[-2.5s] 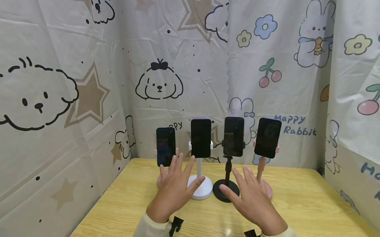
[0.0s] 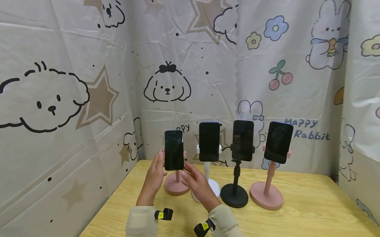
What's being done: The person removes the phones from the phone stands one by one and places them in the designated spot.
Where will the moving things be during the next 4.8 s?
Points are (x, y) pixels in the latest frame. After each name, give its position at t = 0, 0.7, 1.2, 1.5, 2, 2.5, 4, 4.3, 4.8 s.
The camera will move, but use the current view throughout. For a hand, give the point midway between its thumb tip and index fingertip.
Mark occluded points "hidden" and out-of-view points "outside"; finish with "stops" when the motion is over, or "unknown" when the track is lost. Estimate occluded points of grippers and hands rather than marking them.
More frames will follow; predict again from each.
phone with light blue edge: (174, 150) (174, 152) (173, 159) (171, 164) (176, 170) (185, 176) (219, 188) (230, 189) (236, 188)
short pink phone stand: (178, 175) (177, 176) (176, 183) (176, 187) (176, 195) (184, 206) (216, 221) (225, 221) (230, 220)
left hand: (160, 150) (160, 151) (164, 160) (164, 166) (168, 172) (177, 179) (209, 189) (218, 191) (223, 191)
right hand: (179, 165) (181, 166) (179, 162) (178, 166) (181, 173) (191, 180) (223, 196) (233, 197) (240, 199)

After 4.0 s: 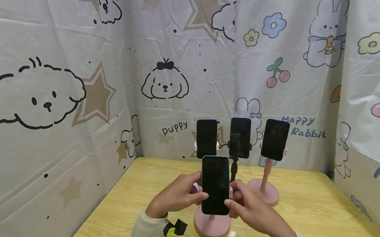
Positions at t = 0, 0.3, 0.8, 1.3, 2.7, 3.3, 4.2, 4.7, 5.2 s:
phone with light blue edge: (216, 185) (226, 185) (232, 185) stops
short pink phone stand: (212, 217) (220, 218) (226, 217) (226, 218) (226, 216) (226, 216) (226, 217) stops
left hand: (206, 186) (214, 188) (220, 188) (219, 190) (212, 183) (212, 184) (210, 186) stops
right hand: (220, 192) (229, 194) (236, 195) (236, 197) (232, 173) (231, 172) (231, 174) stops

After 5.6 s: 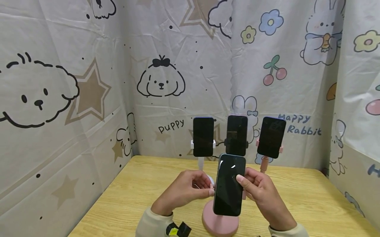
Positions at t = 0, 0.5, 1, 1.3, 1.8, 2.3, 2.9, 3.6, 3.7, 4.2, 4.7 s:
phone with light blue edge: (230, 185) (229, 184) (229, 185) (228, 186) (226, 187) (222, 190) (239, 184) (254, 181) (254, 181) (260, 185) (265, 189)
short pink phone stand: (220, 217) (220, 217) (220, 218) (220, 218) (219, 219) (220, 223) (220, 208) (213, 205) (211, 205) (196, 203) (180, 193)
left hand: (208, 186) (207, 186) (208, 186) (208, 186) (208, 185) (210, 186) (211, 184) (198, 182) (195, 182) (179, 180) (161, 171)
right hand: (230, 172) (230, 173) (230, 174) (229, 174) (226, 173) (223, 175) (239, 169) (253, 167) (254, 168) (258, 171) (263, 170)

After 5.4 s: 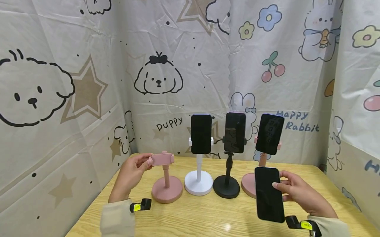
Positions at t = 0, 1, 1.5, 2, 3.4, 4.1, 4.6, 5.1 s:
phone with light blue edge: (270, 194) (275, 214) (277, 217) stops
left hand: (151, 156) (150, 154) (150, 154) (150, 154) (149, 152) (151, 154) (148, 153) (145, 150)
right hand: (265, 180) (268, 193) (268, 198) (269, 201) (271, 205) (271, 205) stops

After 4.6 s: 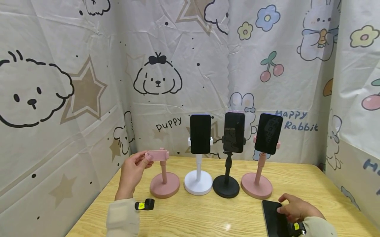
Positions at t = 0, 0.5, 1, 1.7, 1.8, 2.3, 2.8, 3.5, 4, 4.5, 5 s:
left hand: (147, 153) (145, 150) (144, 149) (141, 143) (144, 143) (157, 143) (170, 144) (181, 141) (181, 141) (184, 141) (185, 142)
right hand: (271, 202) (270, 202) (271, 200) (264, 174) (261, 172) (248, 162) (229, 156) (214, 146) (209, 148) (205, 151) (204, 151)

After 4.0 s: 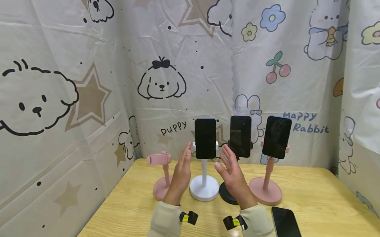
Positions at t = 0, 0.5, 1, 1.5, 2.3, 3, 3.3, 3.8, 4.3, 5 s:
phone with dark blue edge: (205, 138) (205, 138) (206, 138) (205, 139) (205, 141) (206, 145) (208, 148) (209, 153) (210, 155) (215, 161)
white phone stand: (204, 170) (204, 170) (204, 170) (204, 171) (203, 174) (204, 177) (205, 179) (205, 181) (207, 186) (211, 197)
left hand: (186, 145) (188, 146) (189, 146) (188, 146) (187, 146) (190, 149) (193, 153) (197, 159) (197, 162) (202, 169)
right hand: (215, 153) (210, 155) (210, 156) (210, 156) (211, 156) (214, 156) (214, 155) (213, 157) (215, 162) (220, 168)

